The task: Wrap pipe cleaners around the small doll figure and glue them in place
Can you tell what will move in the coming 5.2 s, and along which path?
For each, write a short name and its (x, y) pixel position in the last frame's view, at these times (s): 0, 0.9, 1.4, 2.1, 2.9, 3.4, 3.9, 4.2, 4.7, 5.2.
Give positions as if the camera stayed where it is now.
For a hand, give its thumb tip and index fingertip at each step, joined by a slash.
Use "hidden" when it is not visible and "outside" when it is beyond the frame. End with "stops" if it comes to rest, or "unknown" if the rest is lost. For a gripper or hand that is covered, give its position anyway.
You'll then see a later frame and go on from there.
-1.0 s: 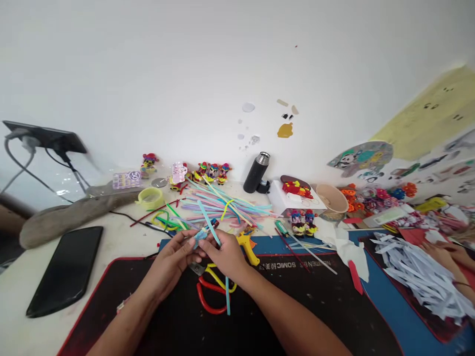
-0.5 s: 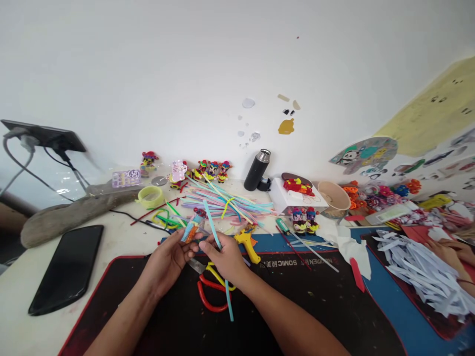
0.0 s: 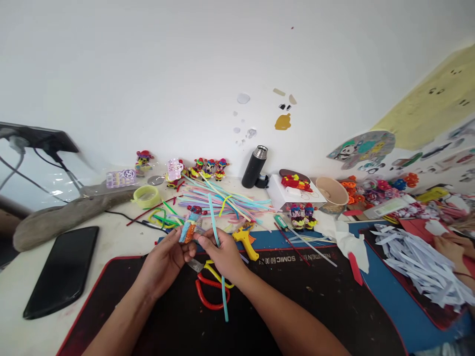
small doll in blue and orange: (190, 227) (198, 233) (195, 232) (191, 236) (196, 240) (183, 233) (187, 234) (188, 235) (191, 237) (191, 238)
light blue pipe cleaner: (220, 257) (219, 259) (219, 261) (219, 284) (214, 290) (201, 276) (202, 277) (202, 277) (204, 280) (203, 281)
yellow hot glue gun: (244, 240) (244, 240) (244, 240) (244, 240) (244, 240) (243, 236) (243, 236) (251, 233) (272, 242) (289, 240)
left hand: (187, 229)/(190, 234) (197, 236)/(199, 235) (195, 233)/(197, 236) (194, 242)/(197, 240) (197, 246)/(201, 244) (186, 237)/(190, 236) (190, 239)/(194, 237) (191, 239)/(194, 238) (194, 241)/(197, 240) (194, 241)/(195, 241)
right hand: (198, 236)/(202, 241) (198, 238)/(202, 237) (199, 239)/(199, 237) (197, 253)/(195, 264) (201, 265)/(193, 276) (239, 246)/(236, 246) (240, 248)/(248, 237) (253, 242)/(254, 234) (273, 242)/(269, 251) (278, 239)/(276, 243)

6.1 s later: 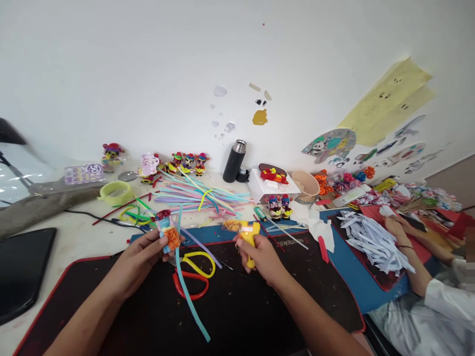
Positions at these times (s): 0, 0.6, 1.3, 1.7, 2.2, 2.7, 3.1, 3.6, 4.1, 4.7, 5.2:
yellow hot glue gun: (247, 233) (218, 231) (211, 214) (208, 217) stops
left hand: (170, 238)/(174, 239) (172, 235)/(177, 229) (174, 233)/(173, 232) (177, 235)/(174, 234) (178, 234)/(176, 232) (178, 236)/(177, 232) (178, 235)/(174, 234) stops
right hand: (234, 240)/(234, 245) (212, 232)/(204, 240) (200, 218)/(203, 241) (198, 221)/(201, 242) (199, 220)/(202, 241) (199, 220)/(204, 242) (198, 221)/(202, 243) (195, 224)/(199, 245) (195, 224)/(200, 243) stops

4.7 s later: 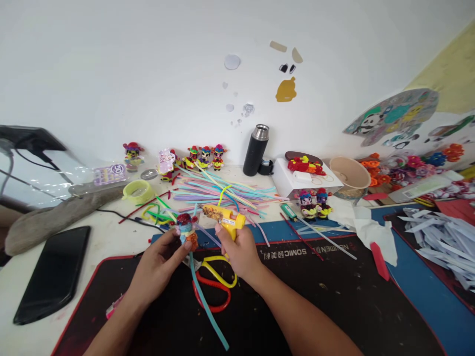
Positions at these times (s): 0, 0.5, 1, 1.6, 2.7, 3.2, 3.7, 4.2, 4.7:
small doll in blue and orange: (187, 233) (186, 233) (185, 231) (184, 231) (163, 222) (172, 227) (182, 232) (184, 244) (186, 248)
light blue pipe cleaner: (196, 282) (195, 281) (194, 280) (194, 278) (183, 268) (189, 277) (194, 288) (195, 307) (194, 306)
yellow hot glue gun: (229, 220) (227, 221) (226, 222) (225, 224) (221, 223) (251, 244) (256, 252) (239, 281) (239, 281)
left hand: (193, 241)/(192, 234) (191, 240)/(191, 232) (190, 239)/(190, 233) (191, 238)/(189, 234) (170, 227)/(171, 224) unknown
right hand: (216, 225)/(221, 243) (215, 226)/(221, 245) (214, 227)/(217, 247) (212, 229)/(221, 253) (211, 230)/(221, 250) (246, 253)/(250, 249) (253, 264)/(258, 251) (240, 251)/(238, 253) (204, 241)/(206, 242)

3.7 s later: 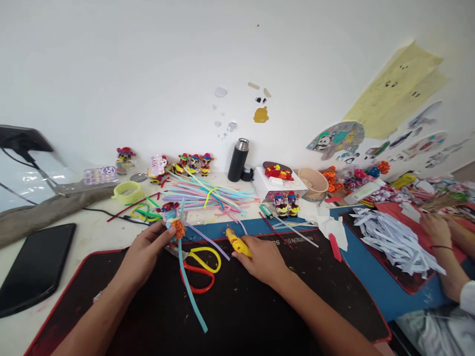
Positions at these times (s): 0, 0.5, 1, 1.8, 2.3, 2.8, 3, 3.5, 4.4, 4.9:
small doll in blue and orange: (174, 222) (176, 228) (178, 231) (174, 226) (177, 224) (178, 223) (178, 224) (181, 225) stops
light blue pipe cleaner: (183, 269) (184, 278) (184, 277) (196, 265) (211, 270) (228, 268) (228, 264) (230, 253) stops
yellow hot glue gun: (237, 243) (222, 261) stops
left hand: (178, 226)/(182, 224) (177, 231)/(182, 233) (179, 233)/(185, 234) (179, 227)/(182, 228) (180, 226)/(182, 229) (183, 228)/(185, 233) (185, 228)/(186, 232) (187, 232)/(188, 232) (186, 231)/(188, 229) (182, 227)/(186, 231)
right hand: (235, 253)/(240, 244) (223, 235)/(222, 240) (194, 224)/(195, 229) (196, 222)/(204, 227) (195, 230)/(207, 233) (197, 238)/(197, 238) (197, 237)/(198, 238) (201, 236)/(202, 234) stops

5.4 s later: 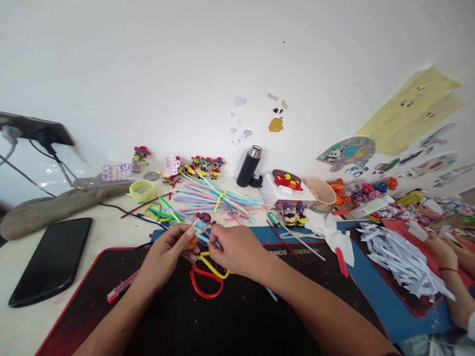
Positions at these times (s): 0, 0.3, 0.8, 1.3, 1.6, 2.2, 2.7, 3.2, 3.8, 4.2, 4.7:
light blue pipe cleaner: (239, 260) (236, 266) (239, 275) (238, 278) (239, 278) (238, 278) (241, 278) stops
left hand: (199, 229)/(196, 236) (195, 227)/(194, 234) (199, 229)/(195, 236) (201, 232)/(199, 235) (202, 234)/(200, 233) (199, 233)/(196, 235) (197, 234)/(192, 234) (198, 240)/(194, 237) stops
right hand: (211, 244)/(211, 242) (207, 248)/(209, 248) (198, 240)/(202, 245) (201, 237)/(204, 245) (202, 237)/(205, 247) (200, 240)/(201, 247) (201, 240)/(203, 248) stops

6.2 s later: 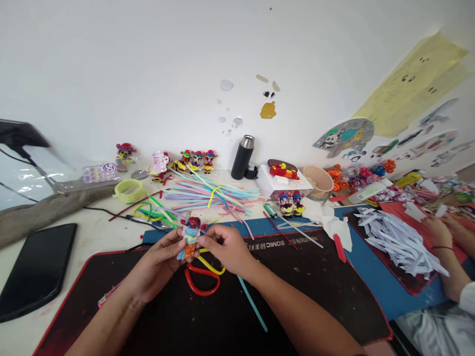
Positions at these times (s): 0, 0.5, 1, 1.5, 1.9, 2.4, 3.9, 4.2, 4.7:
left hand: (189, 241)/(189, 233) (189, 242)/(194, 234) (190, 250)/(194, 244) (186, 242)/(185, 239) (185, 237)/(179, 240) (186, 237)/(180, 239) (188, 234)/(184, 238) (188, 234)/(187, 237) (197, 243)/(193, 233)
right hand: (197, 238)/(203, 246) (193, 243)/(203, 249) (194, 251)/(204, 251) (191, 245)/(202, 250) (192, 239)/(202, 245) (192, 239)/(202, 245) (195, 235)/(205, 244) stops

